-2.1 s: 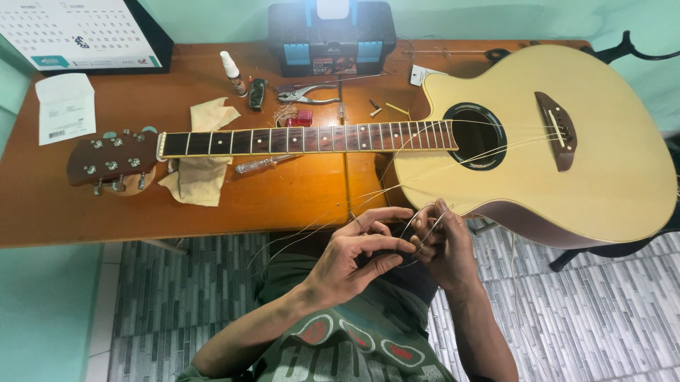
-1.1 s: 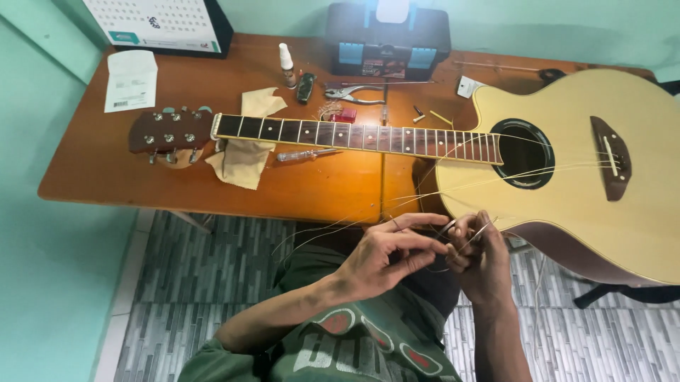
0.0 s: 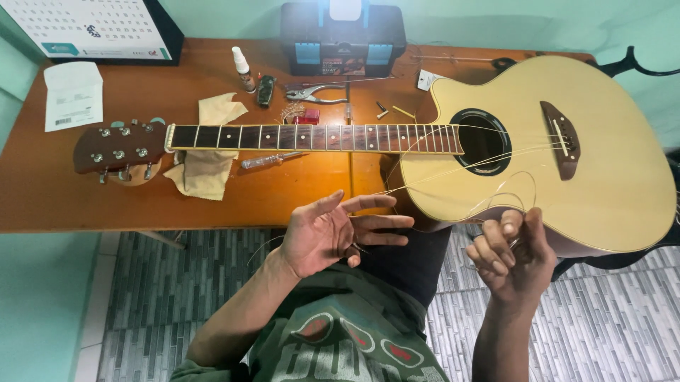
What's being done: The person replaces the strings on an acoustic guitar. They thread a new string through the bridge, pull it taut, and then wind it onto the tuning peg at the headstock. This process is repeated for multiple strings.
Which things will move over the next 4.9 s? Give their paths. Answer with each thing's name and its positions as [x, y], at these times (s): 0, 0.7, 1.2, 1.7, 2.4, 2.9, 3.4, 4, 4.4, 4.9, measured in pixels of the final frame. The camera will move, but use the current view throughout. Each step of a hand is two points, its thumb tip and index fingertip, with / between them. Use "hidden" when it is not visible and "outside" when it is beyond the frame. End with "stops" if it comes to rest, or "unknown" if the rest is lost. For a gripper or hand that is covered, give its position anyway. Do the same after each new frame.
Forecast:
coiled bronze guitar string: [497, 210] [519, 197] [565, 171] [571, 174] [609, 206] [584, 215] [539, 222] [537, 225] [527, 225] [524, 223]
thin coiled steel guitar string: hidden hidden [414, 45] [414, 45] [445, 61] [479, 22] [381, 34] [375, 62] [346, 73] [380, 87]
left hand: [338, 190]/[396, 201] [300, 197]/[320, 214] unknown
right hand: [538, 211]/[511, 229] [556, 204]/[526, 228] [601, 175]/[564, 180] [591, 177]/[558, 188] [621, 221]/[600, 225] [613, 219]/[580, 231] [571, 226]/[536, 248] [566, 227]/[530, 249] [558, 225]/[521, 247] [553, 223]/[520, 244]

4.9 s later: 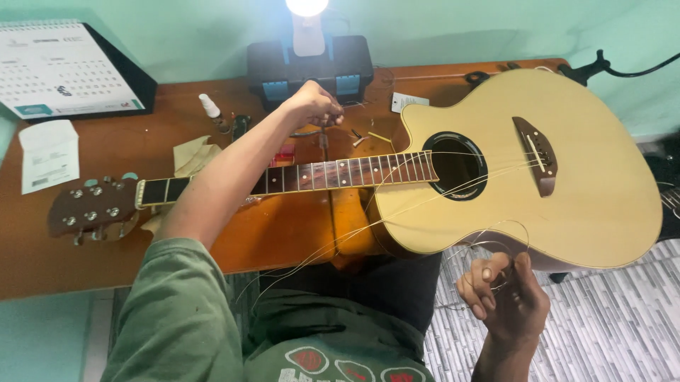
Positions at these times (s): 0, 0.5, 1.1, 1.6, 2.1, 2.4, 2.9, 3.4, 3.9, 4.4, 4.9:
coiled bronze guitar string: [491, 258] [478, 254] [477, 250] [479, 257] [485, 257] [473, 261] [473, 262] [475, 260] [483, 254] [470, 257] [463, 258]
thin coiled steel guitar string: [348, 119] [338, 112] [285, 127] [360, 122] [359, 98] [350, 94] [353, 96] [361, 101] [306, 88] [264, 121] [254, 103]
left hand: [342, 111]/[341, 116] [329, 101]/[319, 112] [265, 130]/[273, 127] [356, 147]/[339, 132] [333, 107]/[331, 116] [341, 94]/[341, 96] [340, 96]/[339, 99] [347, 107]/[345, 111] [291, 101]/[293, 98] [243, 119]/[243, 122] [240, 115]/[235, 109]
right hand: [520, 255]/[487, 281] [508, 251]/[475, 278] [505, 248]/[471, 272] [511, 255]/[476, 281] [515, 256]/[482, 283] [507, 253]/[472, 280] [506, 253]/[471, 279] [507, 253]/[474, 280] [510, 251]/[478, 275] [499, 255]/[464, 280] [494, 252]/[461, 278]

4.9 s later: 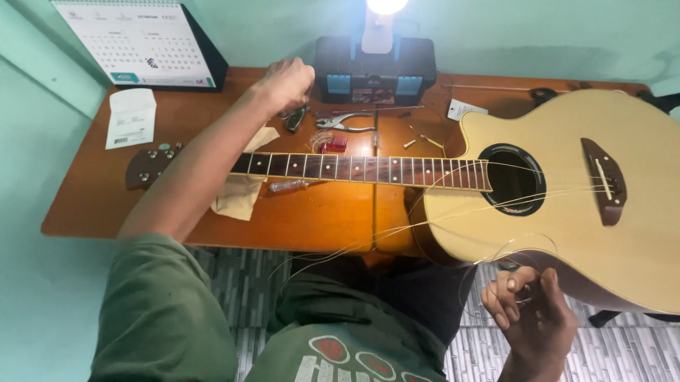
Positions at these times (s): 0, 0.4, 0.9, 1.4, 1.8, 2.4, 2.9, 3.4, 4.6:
coiled bronze guitar string: [515, 272] [511, 272] [504, 274] [499, 274] stops
thin coiled steel guitar string: [317, 93] [322, 133] [322, 134] [336, 89] [356, 84] [367, 98] [370, 99] [365, 108] [364, 124]
left hand: [303, 103]/[299, 97] [300, 141]/[305, 149] [298, 140]/[291, 138] [324, 76]/[322, 76] [345, 69]/[341, 69] [364, 98]/[358, 97] [368, 78]/[385, 70] [363, 86]/[387, 82] [371, 104]/[372, 128]
right hand: [551, 271]/[511, 291] [546, 272]/[507, 294] [540, 270]/[504, 292] [537, 269]/[501, 291] [540, 270]/[503, 292] [537, 268]/[502, 291] stops

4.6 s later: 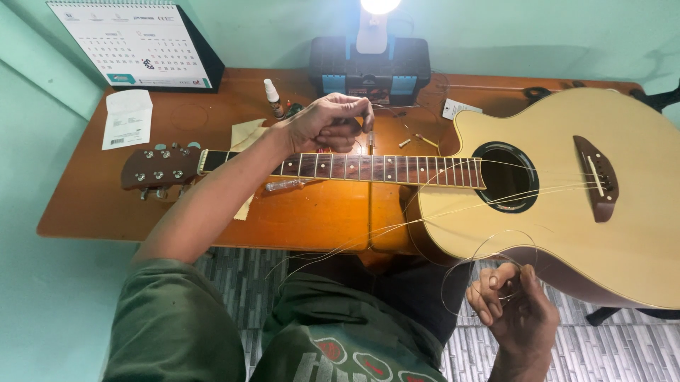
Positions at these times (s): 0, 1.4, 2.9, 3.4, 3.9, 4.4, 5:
coiled bronze guitar string: [492, 272] [487, 270] [397, 295] [379, 299] [378, 296] [372, 298] [383, 288]
second coiled bronze guitar string: hidden hidden [408, 264] [387, 272] [384, 277] [381, 285] [389, 283]
thin coiled steel guitar string: [359, 125] [342, 147] [343, 156] stops
left hand: [365, 106]/[367, 130] [338, 108]/[341, 130] [378, 282]/[402, 291] [359, 273]/[379, 295] [355, 265]/[365, 300] [351, 270]/[361, 305] [357, 284]/[362, 303]
right hand: [527, 268]/[494, 288] [523, 267]/[493, 286] [435, 262]/[392, 258] [414, 262]/[388, 255] [411, 265]/[405, 280] [402, 275]/[400, 296] [375, 306]/[381, 301]

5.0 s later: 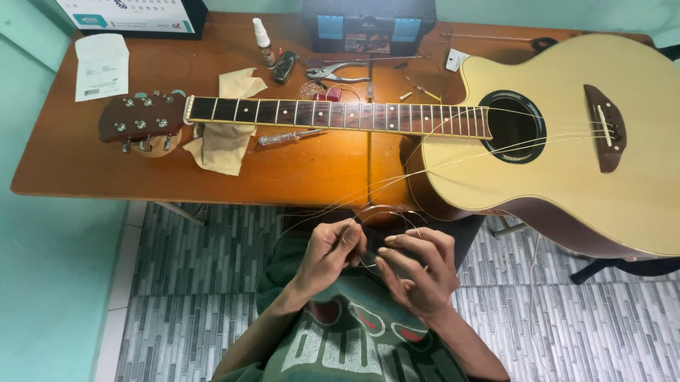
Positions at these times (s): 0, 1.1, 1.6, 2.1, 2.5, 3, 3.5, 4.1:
coiled bronze guitar string: [385, 239] [379, 240] [376, 240] [385, 249] [384, 254] [377, 220] [323, 213] [296, 246]
second coiled bronze guitar string: [391, 233] hidden hidden hidden hidden [398, 223] [451, 174] [341, 78]
left hand: [357, 235]/[362, 255] [370, 242]/[380, 227] [374, 244]/[376, 242] [388, 255]/[386, 257] [376, 245]/[382, 263] [362, 206]/[376, 212] [346, 226]/[363, 215] [314, 260]/[331, 282]
right hand: [377, 256]/[383, 251] [407, 258]/[391, 268] [408, 252]/[423, 268] [405, 247]/[382, 240] [415, 225]/[392, 241] [436, 252]/[418, 224] [483, 154]/[475, 188] [343, 61]/[346, 55]

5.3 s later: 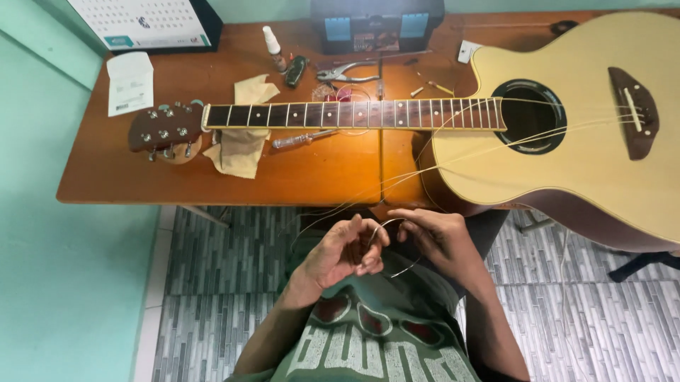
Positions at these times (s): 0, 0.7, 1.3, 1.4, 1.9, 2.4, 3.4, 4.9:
coiled bronze guitar string: [393, 247] [387, 252] [384, 231] [384, 241] [382, 242] [376, 229] [387, 253] [372, 254]
left hand: [360, 217]/[390, 239] [372, 251]/[377, 251] [355, 219]/[325, 168] [354, 227]/[367, 199] [372, 247]/[386, 244] [352, 224]/[371, 217] [367, 216]/[387, 226] [358, 222]/[368, 221]
right hand: [407, 223]/[388, 211] [398, 229]/[377, 225] [408, 218]/[395, 196] [401, 223]/[388, 205] [401, 221]/[380, 219] [405, 225]/[404, 198] [411, 227]/[394, 219] [393, 245]/[390, 240]

